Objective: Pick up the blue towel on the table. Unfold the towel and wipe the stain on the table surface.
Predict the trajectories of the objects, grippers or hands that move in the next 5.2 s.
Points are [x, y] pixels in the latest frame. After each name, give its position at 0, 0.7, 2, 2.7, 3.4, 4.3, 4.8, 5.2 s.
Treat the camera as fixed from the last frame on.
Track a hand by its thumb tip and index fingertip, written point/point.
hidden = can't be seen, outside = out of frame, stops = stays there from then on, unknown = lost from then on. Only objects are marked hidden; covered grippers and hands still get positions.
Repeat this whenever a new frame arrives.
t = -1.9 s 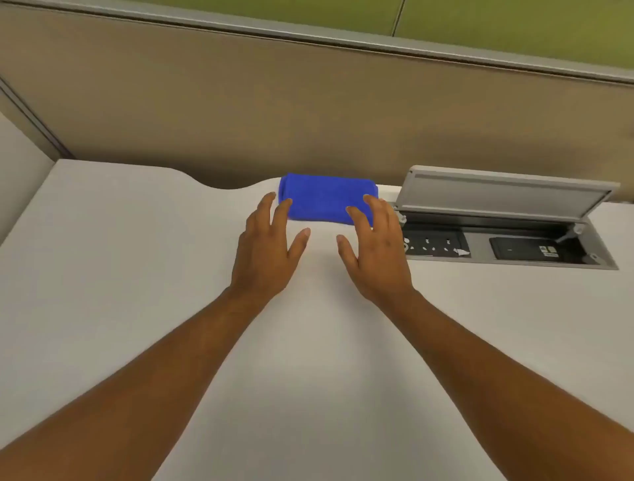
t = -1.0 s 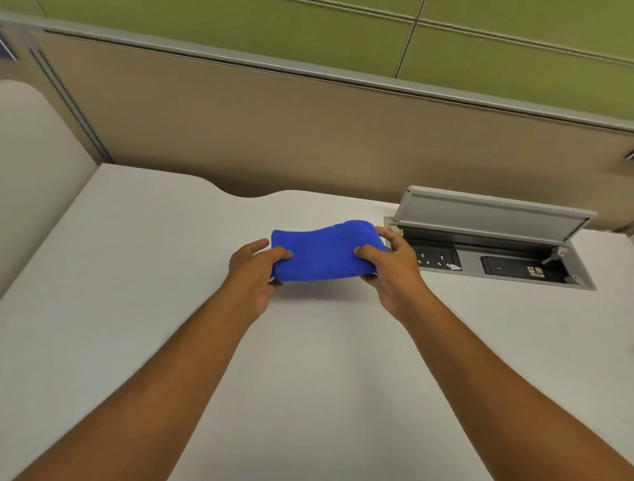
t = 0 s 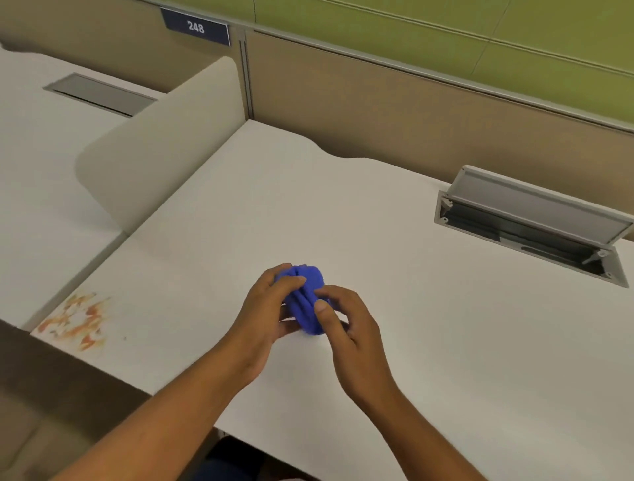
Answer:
blue towel: [306, 297] [165, 241] [112, 219] [125, 270] [127, 319] [152, 284] [136, 325] [85, 318]
left hand: [299, 282]/[303, 269] [154, 245]/[149, 185] [76, 201]/[86, 192] [85, 319]/[101, 305] [97, 398]/[90, 373] [146, 364]/[115, 385] [218, 374]/[220, 361] [227, 367]/[207, 348]
right hand: [320, 303]/[313, 292] [165, 251]/[176, 225] [166, 192]/[156, 187] [190, 294]/[174, 289] [133, 325]/[134, 308] [136, 306]/[116, 288] [131, 359]/[101, 348] [53, 349]/[33, 325]

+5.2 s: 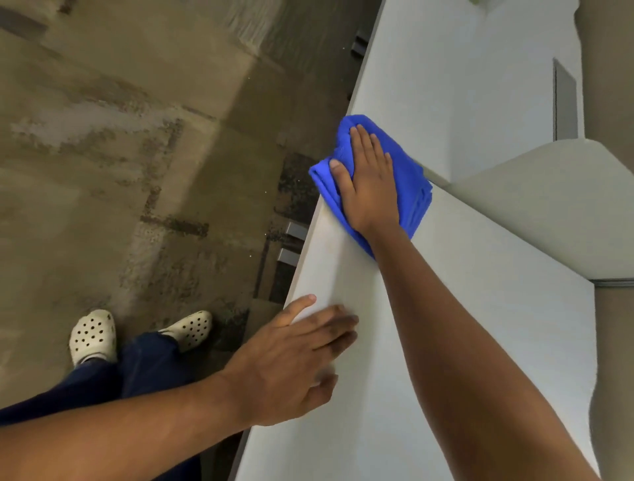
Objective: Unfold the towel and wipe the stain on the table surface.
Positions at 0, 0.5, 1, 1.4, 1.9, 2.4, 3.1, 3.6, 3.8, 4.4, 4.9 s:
blue towel: [372, 181] [361, 211] [409, 211] [354, 235] [366, 204] [391, 206] [353, 227] [346, 271] [368, 191] [357, 208] [362, 220]
left hand: [336, 374]/[350, 331] [336, 394]/[351, 365] [340, 383]/[358, 356] [325, 409]/[345, 365] [317, 419]/[340, 376] [321, 418]/[344, 375] [314, 420]/[341, 374] [317, 421]/[343, 375] [316, 419]/[343, 375] [314, 420]/[343, 376] [314, 417]/[341, 379]
right hand: [337, 159]/[356, 131] [326, 212]/[320, 174] [378, 191]/[396, 161] [317, 224]/[330, 186] [331, 179]/[353, 148] [363, 171]/[383, 149] [323, 209]/[337, 175] [314, 242]/[336, 207] [339, 165]/[358, 138] [328, 181]/[350, 154] [337, 190]/[364, 167]

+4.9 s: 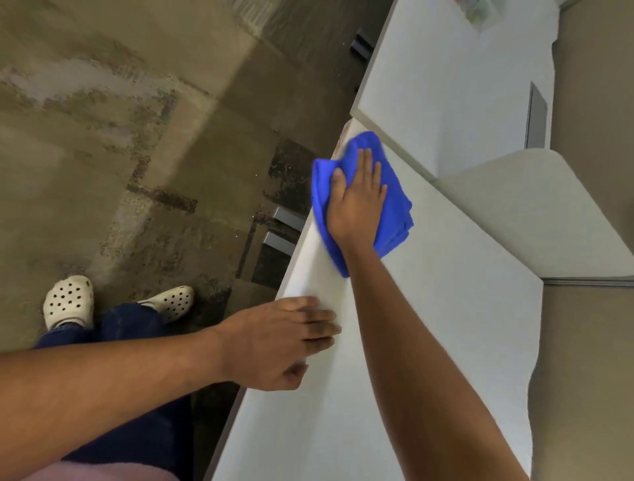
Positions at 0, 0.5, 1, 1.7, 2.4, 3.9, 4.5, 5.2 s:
blue towel: [361, 200] [370, 225] [361, 162] [353, 149] [353, 159] [354, 155] [376, 165] [357, 222]
left hand: [310, 362]/[333, 335] [324, 276]/[303, 226] [322, 276]/[299, 224] [316, 274]/[295, 225] [319, 275]/[298, 225] [320, 274]/[300, 226] stops
right hand: [342, 171]/[367, 153] [350, 201]/[364, 174] [347, 125]/[354, 121] [321, 140]/[345, 147] [328, 142]/[329, 149] [328, 136]/[335, 149] [365, 123]/[373, 138] [331, 193]/[368, 177]

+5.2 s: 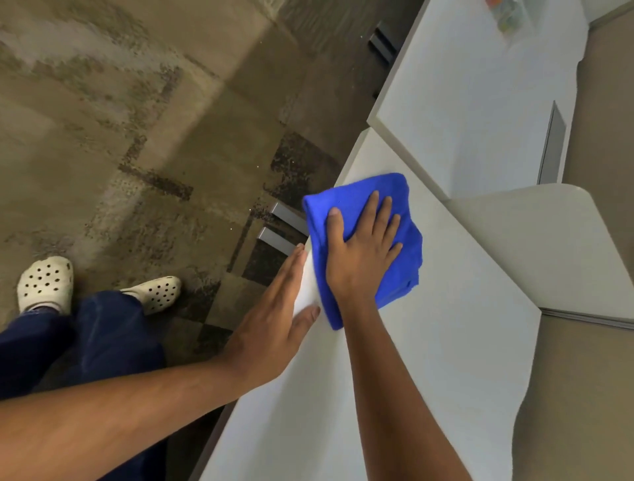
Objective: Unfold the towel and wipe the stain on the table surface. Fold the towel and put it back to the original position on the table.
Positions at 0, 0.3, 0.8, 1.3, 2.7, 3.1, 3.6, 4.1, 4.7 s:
blue towel: [364, 245] [374, 183] [345, 224] [367, 172] [375, 272] [376, 277] [385, 278] [392, 291] [425, 298]
left hand: [318, 302]/[305, 247] [317, 302]/[303, 246] [316, 300]/[283, 250] [317, 300]/[287, 247] [316, 252]/[330, 251] [322, 255]/[317, 250] [345, 248]/[345, 248] [427, 229]/[429, 236] [455, 241]/[448, 243]
right hand: [339, 211]/[381, 195] [341, 160]/[373, 127] [311, 226]/[306, 226] [344, 153]/[342, 149] [363, 343]/[357, 327] [375, 360]/[371, 355] [358, 359]/[361, 350] [430, 324]/[435, 319] [457, 349]/[456, 341]

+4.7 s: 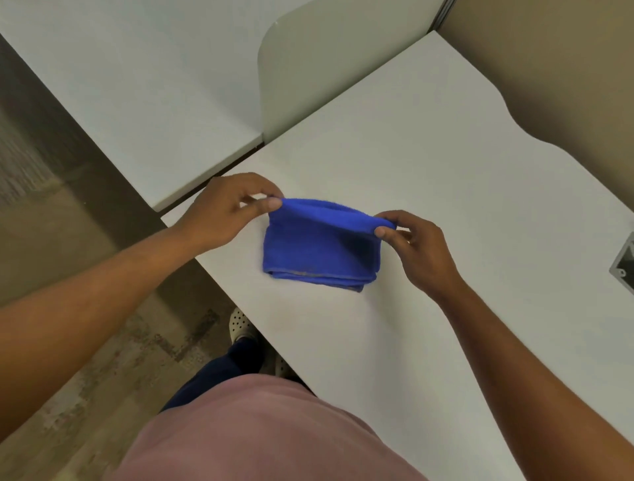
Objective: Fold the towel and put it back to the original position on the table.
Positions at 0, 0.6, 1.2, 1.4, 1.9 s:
blue towel: [322, 244] [321, 260] [391, 257] [460, 265] [597, 213]
left hand: [279, 199]/[282, 200] [303, 244]/[300, 219] [359, 233]/[375, 228] [429, 235]/[448, 234] [564, 186]/[586, 188]
right hand: [379, 227]/[373, 224] [353, 249]/[355, 227] [429, 285]/[431, 270] [496, 298]/[492, 276] outside

